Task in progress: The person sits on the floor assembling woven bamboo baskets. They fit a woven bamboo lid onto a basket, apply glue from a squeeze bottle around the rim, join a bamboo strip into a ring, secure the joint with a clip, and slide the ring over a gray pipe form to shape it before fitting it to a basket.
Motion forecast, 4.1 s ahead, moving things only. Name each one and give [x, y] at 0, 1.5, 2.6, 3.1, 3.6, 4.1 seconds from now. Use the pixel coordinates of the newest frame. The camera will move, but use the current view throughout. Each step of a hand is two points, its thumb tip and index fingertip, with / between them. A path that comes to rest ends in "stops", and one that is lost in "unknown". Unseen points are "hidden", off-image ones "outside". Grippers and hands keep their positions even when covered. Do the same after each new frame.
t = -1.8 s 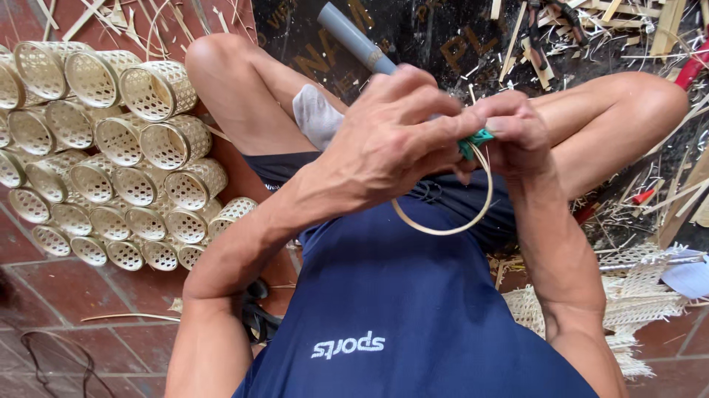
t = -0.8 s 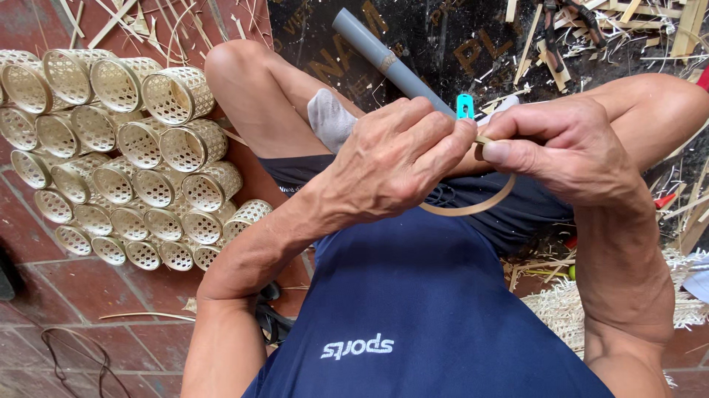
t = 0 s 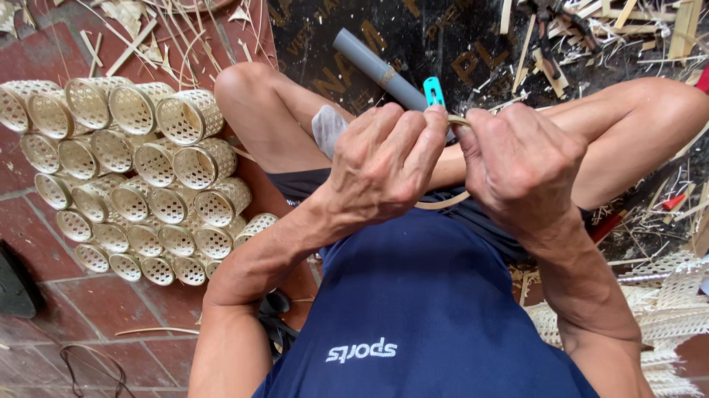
bamboo ring: [438, 163] [433, 149] outside hidden hidden hidden
teal clip: [433, 93] [458, 144] outside outside outside hidden
gray pipe: [384, 75] [384, 75] [384, 75] [384, 75] [395, 77] [400, 93]
left hand: [436, 132]/[440, 102] [428, 121]/[425, 115] [417, 69]/[424, 60] [432, 58]/[437, 54] [414, 72]/[391, 55] [405, 92]/[390, 32]
right hand: [462, 124]/[475, 118] [462, 145]/[454, 124] outside unknown

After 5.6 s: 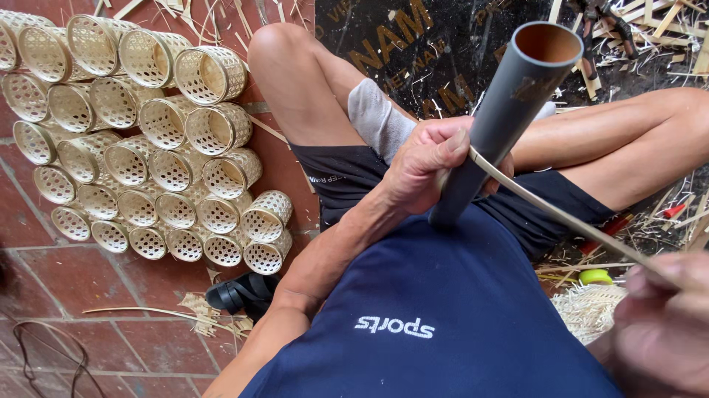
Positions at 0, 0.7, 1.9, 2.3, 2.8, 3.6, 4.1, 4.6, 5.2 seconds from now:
gray pipe: [498, 124] [518, 170] [379, 94] [383, 83] [392, 82] [462, 113] [483, 137] [467, 116] [514, 175]
thin bamboo strip: [571, 221] [563, 176] hidden hidden hidden hidden hidden hidden hidden
flat bamboo strip: hidden hidden hidden hidden outside [612, 152] [575, 178] [589, 177] [469, 72]
left hand: [455, 141]/[491, 157] [470, 178]/[507, 199] [354, 71]/[389, 70] [361, 67]/[397, 71] [376, 62]/[400, 70] [442, 110]/[478, 117] [447, 141]/[491, 152] [440, 127]/[483, 125] [486, 168]/[494, 185]
right hand: [681, 291]/[662, 293] [638, 141]/[614, 144] outside outside outside [602, 144]/[596, 146] [703, 189]/[666, 198] [686, 209]/[653, 198] [417, 53]/[369, 24]

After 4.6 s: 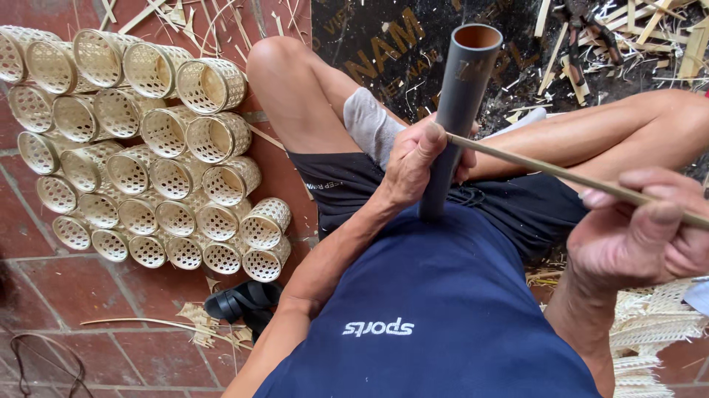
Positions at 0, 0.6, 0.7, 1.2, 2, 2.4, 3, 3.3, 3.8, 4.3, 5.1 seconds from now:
gray pipe: [455, 122] [502, 177] [496, 151] [474, 124] [472, 121] [520, 114] [512, 156] [438, 99] [361, 35] [404, 7] [499, 39]
flat bamboo strip: [574, 178] [456, 79] [446, 64] [512, 129] [532, 108] [549, 106] [522, 140] [454, 74] [546, 38] [520, 109] [501, 152]
left hand: [430, 132]/[472, 130] [475, 171]/[485, 188] [478, 151]/[478, 172] [449, 119]/[482, 139] [503, 141]/[474, 114] [505, 138]/[492, 121] [497, 127]/[503, 197] [434, 84]/[438, 113] [362, 2]/[376, 28] outside [461, 133]/[476, 96]
right hand: [667, 207]/[637, 198] [404, 61]/[359, 35] [409, 71]/[384, 44] [611, 132]/[597, 129] [538, 136]/[558, 122] [596, 141]/[624, 106] [560, 140]/[561, 71] [470, 118]/[482, 82] [588, 89]/[584, 66] [573, 137]/[570, 112] [547, 148]/[551, 132]

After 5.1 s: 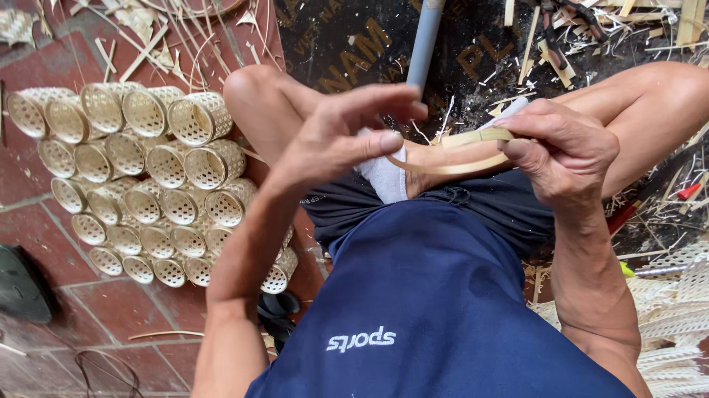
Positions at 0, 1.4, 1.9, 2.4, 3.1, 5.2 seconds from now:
flat bamboo strip: [452, 153] [421, 235] [422, 236] [429, 241] [426, 214] [356, 97]
left hand: [404, 140]/[418, 100] [405, 240]/[411, 225] [410, 247]/[413, 229] [416, 251]/[416, 234] [420, 240]/[422, 228] [378, 134]/[365, 102]
right hand: [501, 143]/[503, 125] [442, 240]/[430, 223] [444, 241]/[431, 226] [444, 249]/[435, 231] [445, 230]/[436, 231] unknown

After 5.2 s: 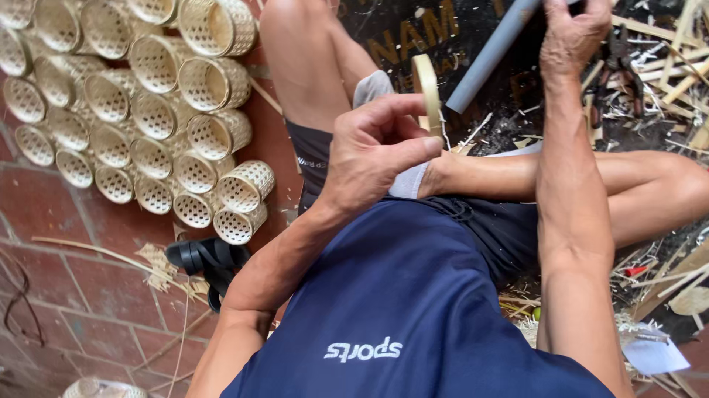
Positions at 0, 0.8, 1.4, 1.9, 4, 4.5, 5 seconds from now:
flat bamboo strip: [428, 97] [470, 123] [475, 130] [478, 134] [492, 145] [570, 132] [637, 190]
glue bottle with red nozzle: hidden [580, 173] [583, 193] [586, 199] outside outside hidden
left hand: [434, 144]/[433, 106] [468, 171]/[480, 133] [471, 182]/[483, 143] [473, 185]/[487, 146] [469, 186]/[477, 151] [552, 175]/[560, 141] [607, 245]/[639, 216]

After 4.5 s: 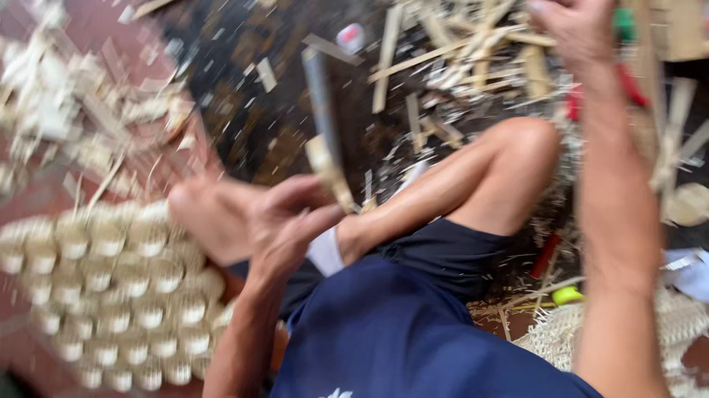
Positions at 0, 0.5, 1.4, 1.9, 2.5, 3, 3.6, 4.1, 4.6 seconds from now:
flat bamboo strip: [330, 175] [371, 192] [342, 200] [350, 274] [334, 274] [311, 284] [319, 278] stops
orange clip: hidden [395, 227] [376, 233] [366, 234] [323, 230] [302, 227] [308, 224] [318, 228] [304, 221]
left hand: [339, 207]/[331, 182] [381, 237]/[388, 206] [296, 242]/[308, 227] [343, 262]/[351, 243] [313, 271]/[316, 249] [300, 260]/[299, 239] [299, 262]/[298, 247] [299, 273]/[303, 258] [293, 254]/[289, 243]
right hand: [531, 2]/outside [417, 231]/[389, 209] [405, 224]/[404, 209] [384, 204]/[381, 225] [357, 267]/[350, 254] [334, 246]/[320, 241] [347, 236]/[345, 225] [354, 263]/[348, 257] [364, 252]/[360, 267]

